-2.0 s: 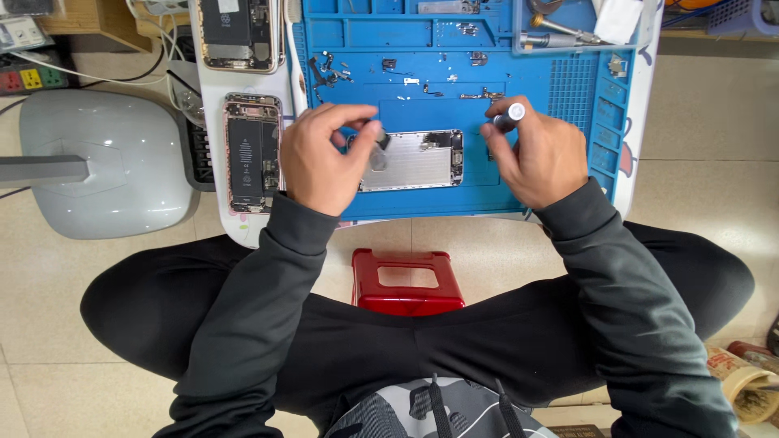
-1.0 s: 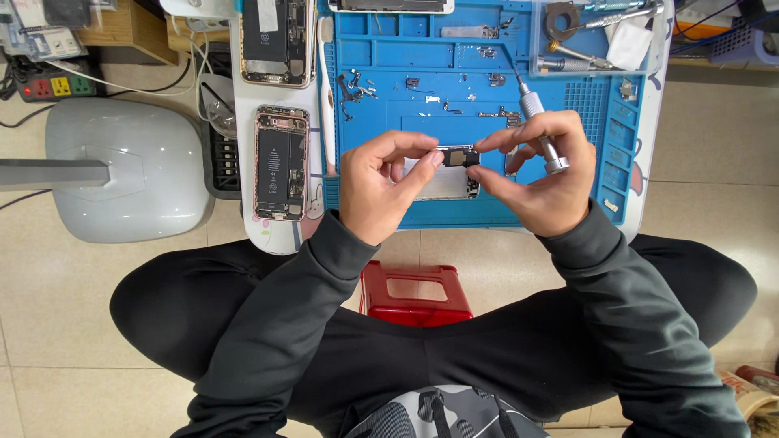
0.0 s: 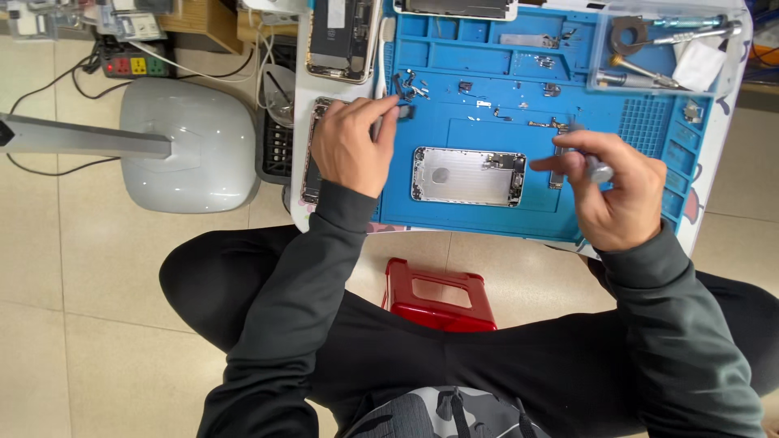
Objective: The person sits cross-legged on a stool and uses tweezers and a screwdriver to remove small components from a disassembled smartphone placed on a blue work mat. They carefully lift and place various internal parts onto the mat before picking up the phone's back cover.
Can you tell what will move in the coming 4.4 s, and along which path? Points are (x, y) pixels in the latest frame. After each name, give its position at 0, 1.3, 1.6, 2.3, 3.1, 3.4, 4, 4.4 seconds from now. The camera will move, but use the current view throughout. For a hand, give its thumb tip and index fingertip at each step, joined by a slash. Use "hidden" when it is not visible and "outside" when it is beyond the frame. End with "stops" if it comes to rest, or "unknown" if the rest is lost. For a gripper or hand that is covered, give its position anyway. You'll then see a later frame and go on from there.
small black speaker module: (402, 112) (406, 129) stops
silver precision screwdriver: (589, 161) (579, 148) (567, 153) (558, 154) (552, 158) (557, 159) (533, 158) (528, 155)
left hand: (393, 110)/(395, 98) (702, 430)/(702, 437) outside outside (492, 211)/(501, 167) (496, 210)/(504, 168) (500, 209)/(507, 163) (500, 208)/(508, 160)
right hand: (570, 152)/(559, 142) (561, 148)/(563, 141) (552, 152)/(549, 147) (541, 155)/(542, 150) (530, 154)/(538, 150) (535, 152)/(555, 154) (547, 159)/(532, 151) (542, 161)/(535, 143)

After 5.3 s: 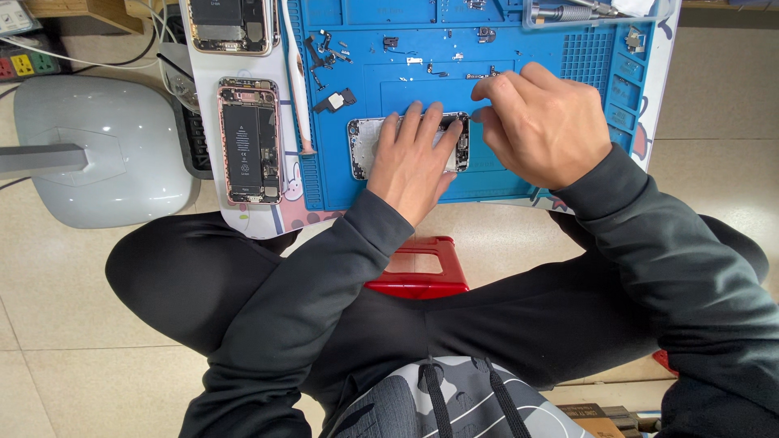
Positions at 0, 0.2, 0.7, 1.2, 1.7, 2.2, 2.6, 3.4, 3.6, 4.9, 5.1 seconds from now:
silver precision screwdriver: (480, 116) (489, 116) (491, 121) (513, 127) (558, 78) outside outside stops
curved metal tweezers: (572, 164) (572, 164) (572, 164) (572, 164) (572, 164) (572, 164) (572, 164) (645, 145) (605, 157) (549, 177) (542, 178)
left hand: (454, 173)/(456, 120) (454, 174)/(455, 120) (455, 175)/(456, 119) (466, 142)/(456, 120) (471, 133)/(461, 128) (469, 133)/(460, 133) (474, 132)/(462, 130) (490, 142)/(475, 138) (490, 146)/(475, 139) (485, 146)/(476, 141) (483, 145)/(475, 142)
right hand: (490, 100)/(483, 91) (472, 117)/(484, 102) (480, 121)/(485, 111) (501, 126)/(515, 108) (545, 78)/(563, 68) outside (592, 72)/(581, 73) (594, 143)/(598, 130) (561, 144)/(554, 137) (522, 159)/(514, 161) (516, 164)/(510, 162)

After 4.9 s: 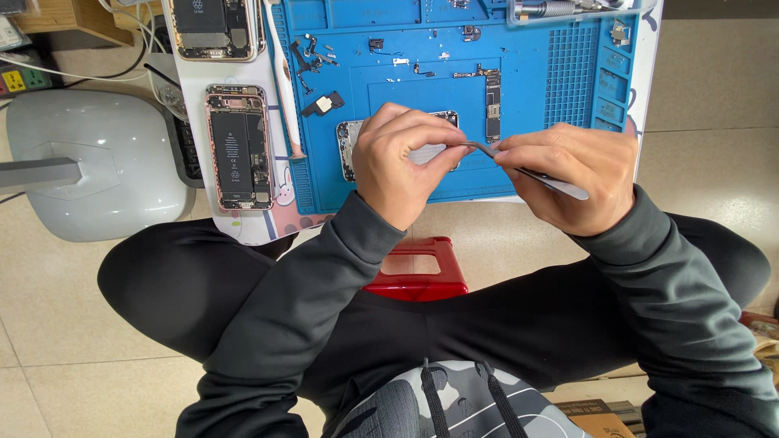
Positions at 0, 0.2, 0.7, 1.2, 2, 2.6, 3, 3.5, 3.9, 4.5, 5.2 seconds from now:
curved metal tweezers: (527, 170) (521, 173) (547, 153) (589, 72) (520, 108) (433, 111) (432, 111) (440, 124) (519, 96) (478, 137) (463, 133)
silver phone back cover: (399, 145) (399, 145) (399, 145) (399, 145) (399, 145) (399, 145) (397, 146) (399, 149) (473, 29) (427, 46) (419, 86)
left hand: (472, 144)/(462, 139) (470, 143)/(461, 140) (472, 148)/(463, 127) (430, 167)/(422, 128) (428, 178)/(424, 126) (425, 175)/(418, 129) (428, 174)/(418, 137) (429, 174)/(416, 145) (426, 149)/(356, 96) (407, 130)/(393, 110) (394, 137)/(382, 156)
right hand: (508, 155)/(499, 157) (503, 161)/(497, 158) (520, 142)/(510, 147) (578, 74)/(572, 69) (516, 99)/(507, 93) (428, 112)/(430, 114) (425, 110)/(433, 117) (432, 113)/(438, 126) (489, 75)/(508, 71) (443, 113)/(461, 103) (419, 146)/(418, 154)

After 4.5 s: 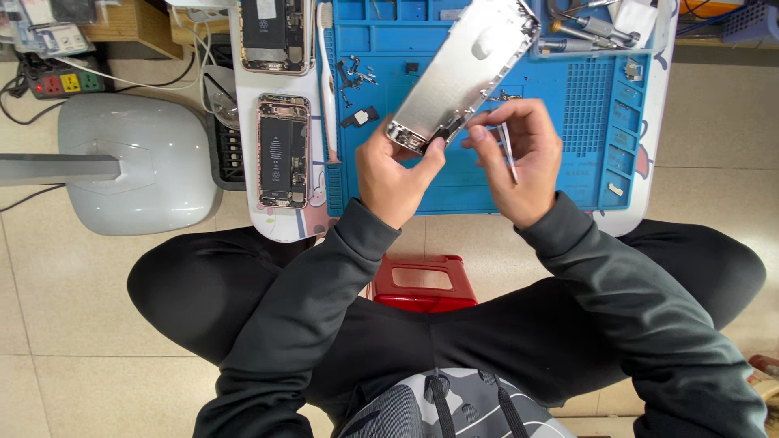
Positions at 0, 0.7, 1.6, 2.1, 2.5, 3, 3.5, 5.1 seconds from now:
curved metal tweezers: (506, 151) (494, 145) (475, 158) (600, 108) (719, 23) (541, 106) hidden (577, 166)
silver phone back cover: (464, 71) (459, 103) (454, 112) (444, 120) (447, 130) (450, 137) (447, 145) (447, 143)
left hand: (440, 143)/(429, 124) (430, 146)/(418, 163) (433, 147)/(427, 137) (418, 153)/(408, 135) (415, 154)/(403, 132) (406, 149)/(405, 142) (412, 170)/(406, 125) (419, 169)/(412, 128)
right hand: (475, 128)/(492, 121) (453, 155)/(451, 162) (448, 165)/(449, 170) (625, 110)/(581, 64) (748, 65)/outside (506, 141)/(510, 116) (514, 146)/(493, 131) (615, 388)/(599, 386)

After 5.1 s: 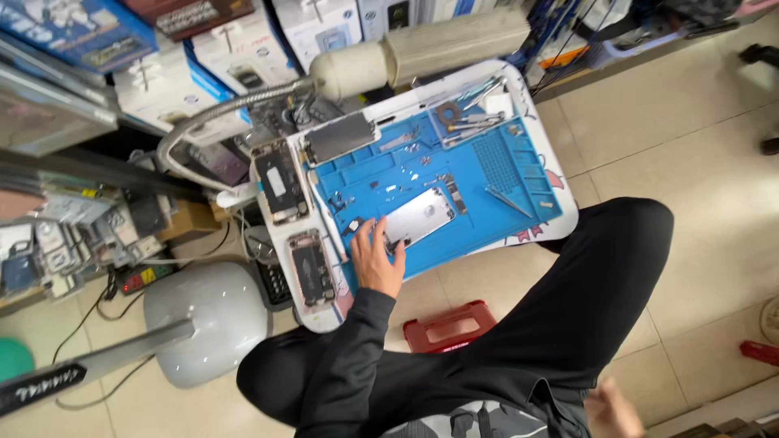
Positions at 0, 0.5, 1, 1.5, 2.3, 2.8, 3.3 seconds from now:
left hand: (401, 245)/(385, 223) (394, 245)/(375, 225) (394, 246)/(374, 229) (405, 245)/(384, 235) (322, 417)/outside (302, 376)/(261, 382) (302, 363)/(270, 364)

